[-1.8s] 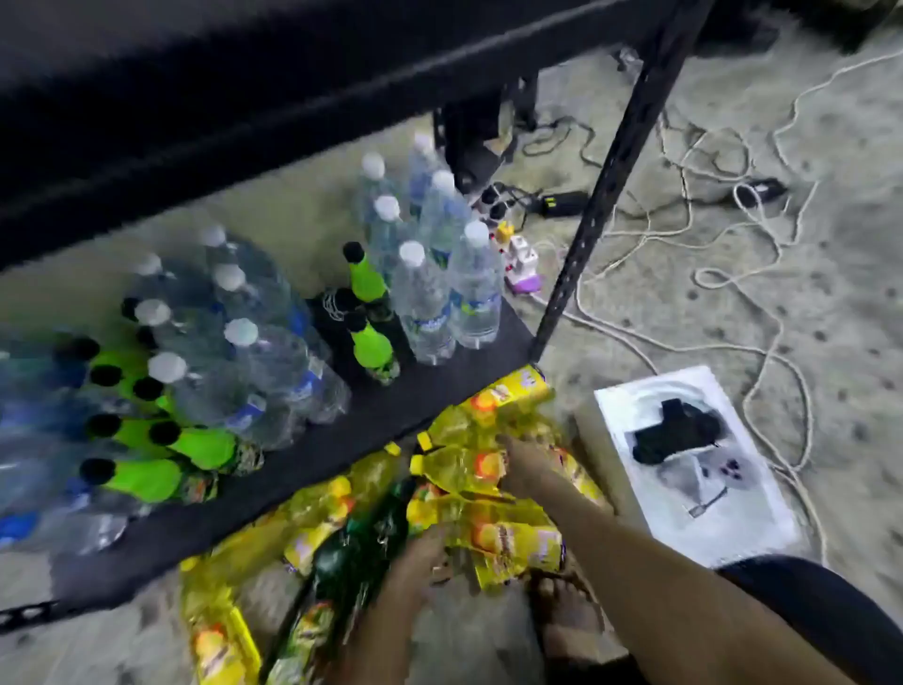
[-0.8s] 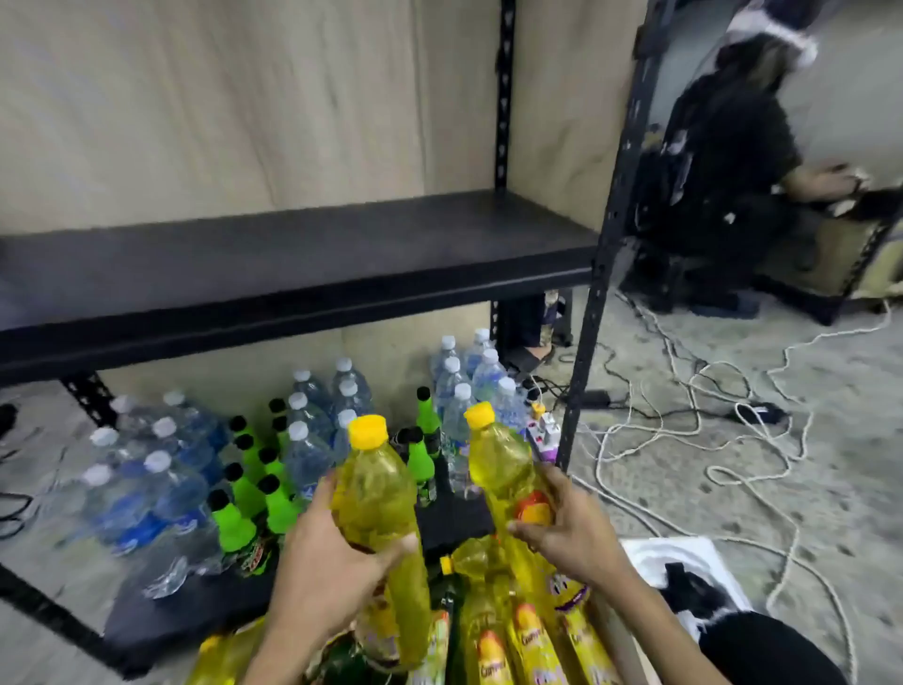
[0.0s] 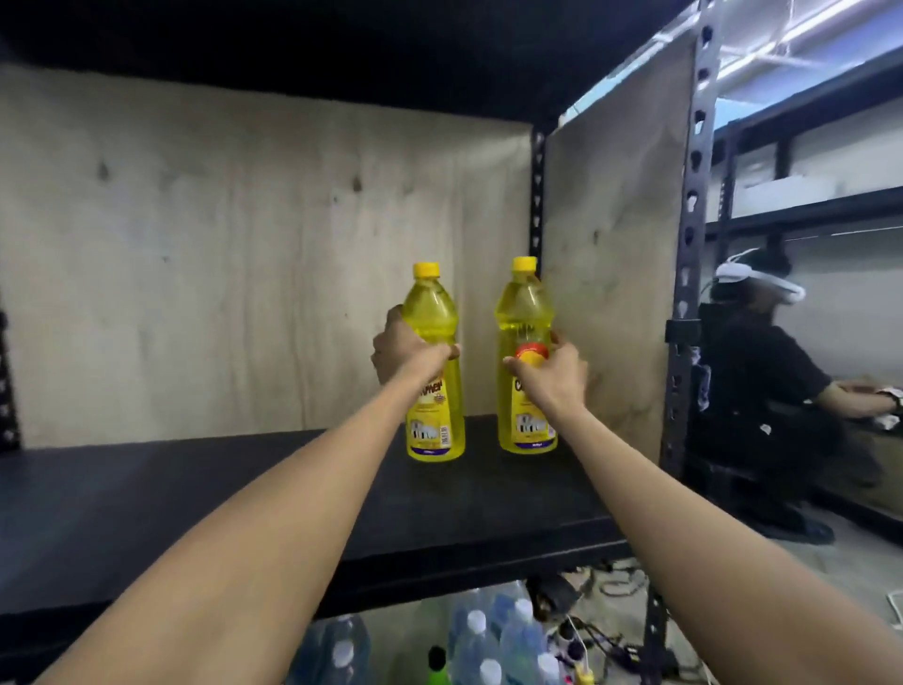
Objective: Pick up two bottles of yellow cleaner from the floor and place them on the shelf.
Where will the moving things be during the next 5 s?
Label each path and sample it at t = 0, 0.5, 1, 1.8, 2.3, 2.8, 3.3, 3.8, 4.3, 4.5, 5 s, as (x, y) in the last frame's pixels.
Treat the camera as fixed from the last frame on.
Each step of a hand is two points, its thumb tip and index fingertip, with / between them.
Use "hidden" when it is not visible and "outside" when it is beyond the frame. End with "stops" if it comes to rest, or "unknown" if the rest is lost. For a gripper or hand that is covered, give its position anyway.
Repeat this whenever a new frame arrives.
yellow cleaner bottle: hidden hidden hidden outside outside outside outside (469, 366) (489, 372) (490, 372) (502, 397)
yellow cleaner bottle: hidden hidden hidden outside outside outside outside (555, 358) (558, 375) stops
left hand: (464, 345)/(415, 319) (476, 348)/(432, 318) (423, 518)/(396, 453) outside outside outside outside (499, 410)/(444, 380) (514, 411)/(459, 386) (509, 428)/(466, 397) outside
right hand: (498, 356)/(532, 345) (512, 366)/(551, 349) (510, 604)/(520, 566) outside outside outside outside (525, 382)/(579, 346) (530, 393)/(579, 366) (529, 401)/(583, 371) outside

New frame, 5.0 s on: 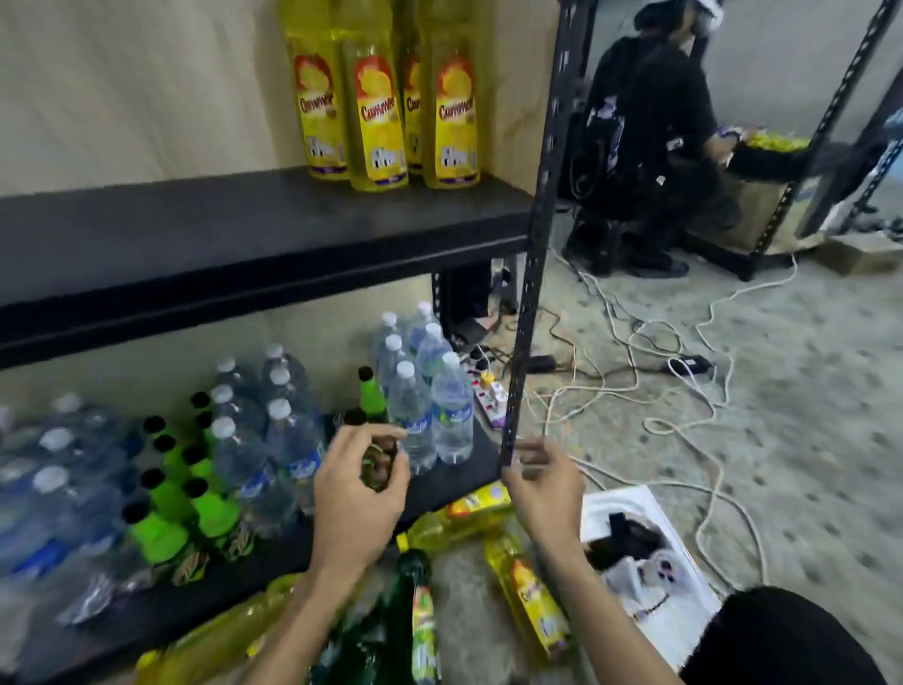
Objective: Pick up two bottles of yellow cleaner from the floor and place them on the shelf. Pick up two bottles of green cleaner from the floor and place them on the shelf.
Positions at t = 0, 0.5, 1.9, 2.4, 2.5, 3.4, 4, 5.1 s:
yellow cleaner bottle: (459, 517) (464, 511) (425, 537) (321, 461) (312, 358) (402, 93) (408, 84) hidden
yellow cleaner bottle: (526, 590) (518, 577) (512, 575) (500, 418) (504, 329) (494, 60) (495, 42) hidden
green cleaner bottle: (367, 643) (367, 643) (367, 643) hidden hidden hidden hidden (357, 680)
left hand: (400, 451)/(404, 436) (436, 552)/(429, 516) (414, 557)/(417, 514) (215, 472)/(327, 422) (196, 332)/(313, 297) (401, 14)/(431, 26) (347, 56)/outside outside/(337, 680)
right hand: (506, 474)/(513, 450) (502, 579)/(528, 564) (502, 596)/(515, 568) (476, 465)/(508, 390) (477, 388)/(523, 299) (450, 94)/(523, 66) (459, 171)/(511, 104) (386, 619)/(421, 599)

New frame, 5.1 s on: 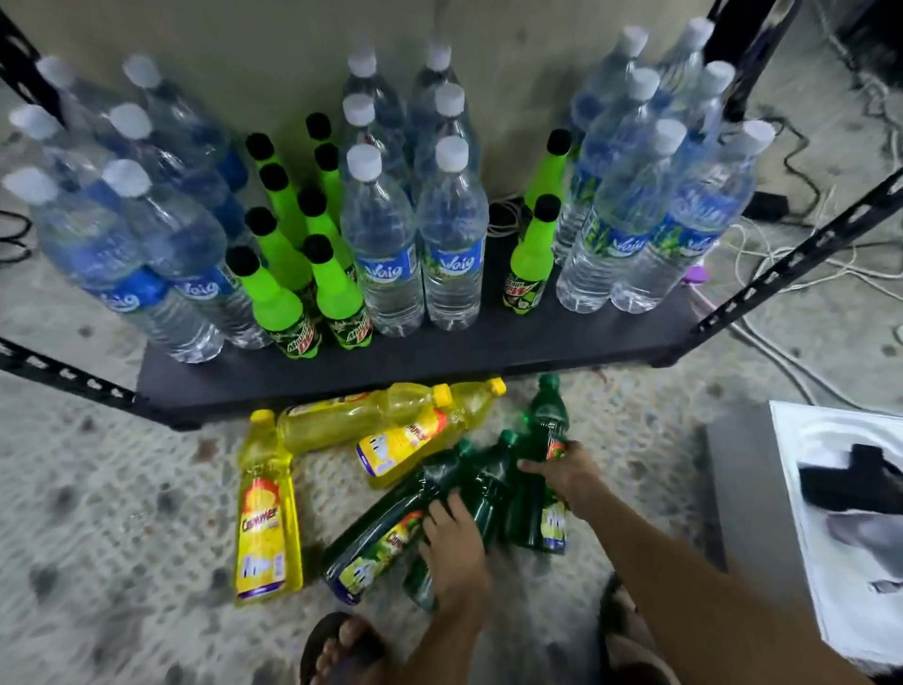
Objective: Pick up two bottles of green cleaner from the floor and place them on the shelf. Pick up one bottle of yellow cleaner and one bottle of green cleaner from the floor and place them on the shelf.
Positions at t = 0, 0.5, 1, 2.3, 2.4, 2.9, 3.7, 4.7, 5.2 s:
green cleaner bottle: (473, 508) (512, 505) hidden hidden hidden hidden hidden hidden hidden
green cleaner bottle: (543, 466) (607, 425) hidden hidden hidden hidden hidden hidden hidden
left hand: (479, 558)/(451, 501) (552, 557)/(490, 470) unknown
right hand: (513, 463)/(552, 453) (573, 436)/(623, 396) unknown

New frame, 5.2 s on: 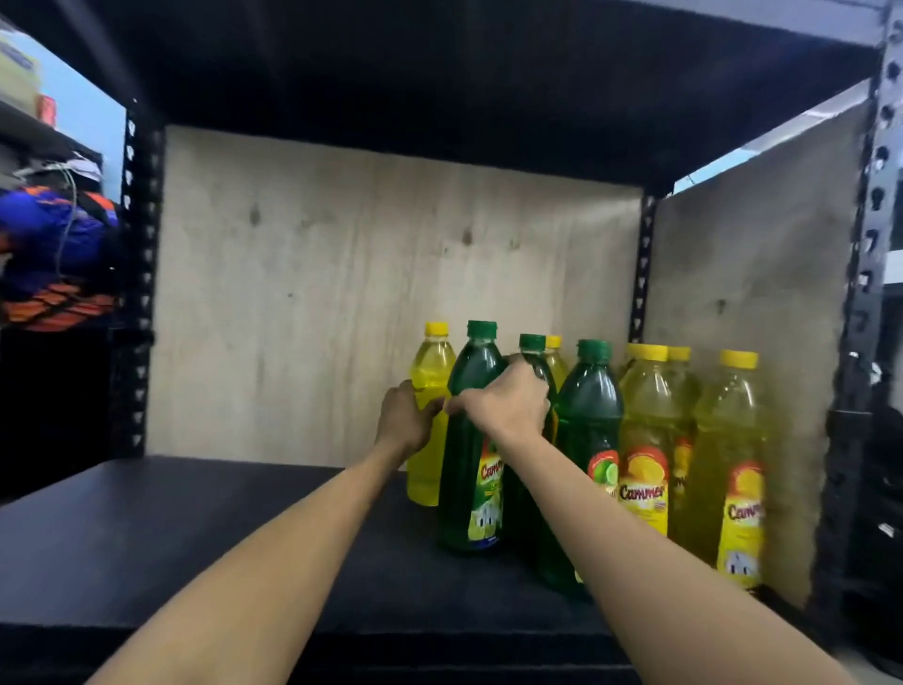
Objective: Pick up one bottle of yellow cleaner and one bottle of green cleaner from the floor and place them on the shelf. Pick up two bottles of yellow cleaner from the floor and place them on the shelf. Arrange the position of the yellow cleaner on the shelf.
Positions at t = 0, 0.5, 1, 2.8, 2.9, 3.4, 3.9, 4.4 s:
yellow cleaner bottle: (430, 414) (447, 417) (449, 369) stops
yellow cleaner bottle: outside outside outside outside outside (406, 441) stops
yellow cleaner bottle: outside outside outside outside outside (524, 451) (523, 477) (523, 478)
left hand: (440, 400)/(425, 404) (443, 444)/(428, 414) outside outside outside (453, 462)/(399, 411) (421, 483)/(393, 402) (573, 594)/(485, 510)
right hand: (442, 400)/(496, 377) (456, 409)/(527, 361) outside outside outside (484, 456)/(544, 409) (492, 474)/(549, 439) (486, 410)/(549, 409)

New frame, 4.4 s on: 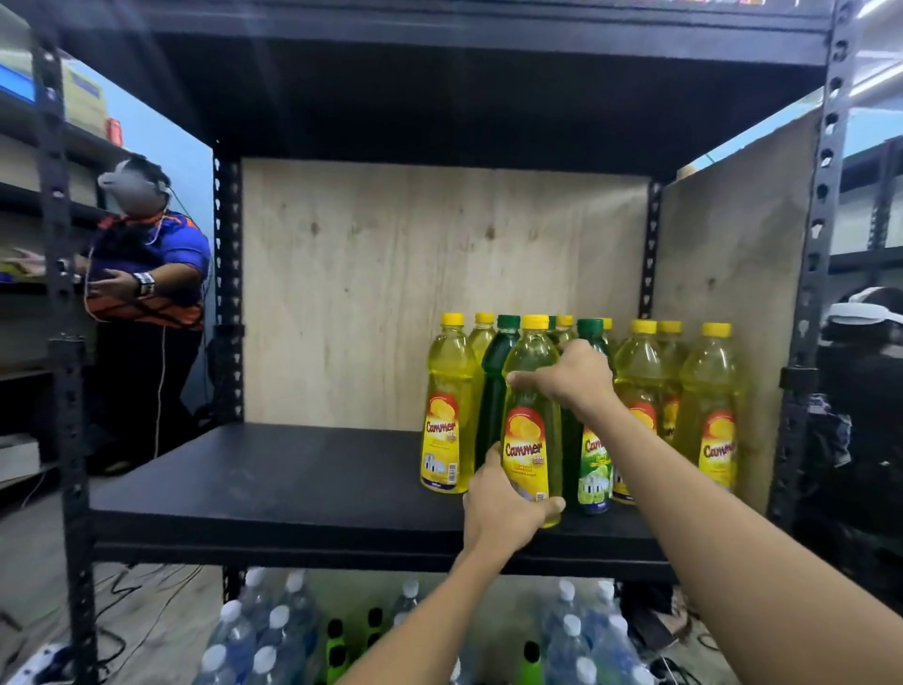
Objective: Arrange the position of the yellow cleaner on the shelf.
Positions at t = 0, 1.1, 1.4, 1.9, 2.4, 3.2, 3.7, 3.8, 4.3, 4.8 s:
yellow cleaner bottle: (447, 405) (447, 405) (447, 405) (447, 405) (448, 402) (285, 379) (257, 381) (257, 380) (263, 389) (263, 389)
yellow cleaner bottle: (532, 421) (288, 361) (285, 370) (292, 376) stops
left hand: (570, 501)/(508, 449) (309, 409)/(281, 384) (308, 415)/(278, 396) (349, 426)/(330, 371) (477, 482)/(433, 444) (307, 439)/(273, 412) (277, 442)/(252, 423) (277, 442)/(252, 424) (340, 428)/(337, 391) (652, 478)/(640, 444)
right hand: (505, 374)/(554, 372) (269, 332)/(303, 316) (264, 340)/(296, 323) (323, 344)/(335, 317) (424, 375)/(467, 340) (265, 357)/(298, 336) (240, 357)/(269, 335) (238, 357)/(270, 332) (428, 387)/(432, 372) (635, 345)/(664, 324)

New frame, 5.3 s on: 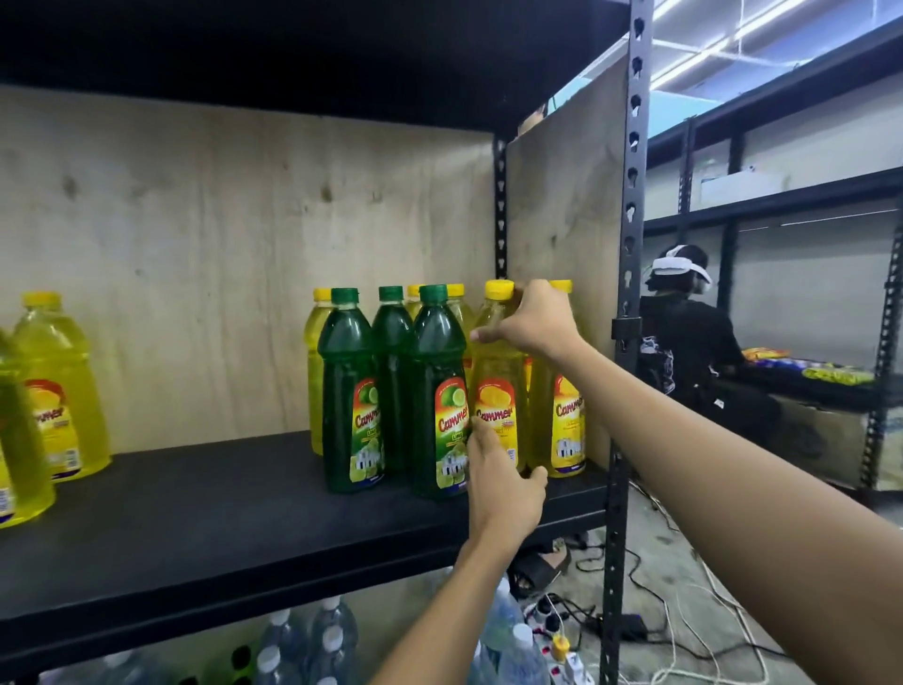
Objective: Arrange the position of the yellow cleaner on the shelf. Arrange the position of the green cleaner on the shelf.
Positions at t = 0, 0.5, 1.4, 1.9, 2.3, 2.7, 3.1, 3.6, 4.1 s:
yellow cleaner bottle: (497, 384) (516, 396) (47, 431) outside outside outside stops
green cleaner bottle: (350, 393) (350, 393) (350, 393) (350, 393) (350, 393) (350, 393) (344, 383) (253, 381) (177, 383)
left hand: (541, 461)/(472, 409) (545, 446)/(470, 402) (106, 478)/(3, 433) outside outside (219, 472)/(206, 431) (377, 447)/(312, 404) (295, 437)/(242, 378) (198, 429)/(169, 386)
right hand: (465, 337)/(509, 320) (492, 357)/(528, 330) outside/(35, 336) outside outside (301, 356)/(319, 316) (323, 331)/(365, 282) (206, 332)/(256, 284) (141, 322)/(193, 300)

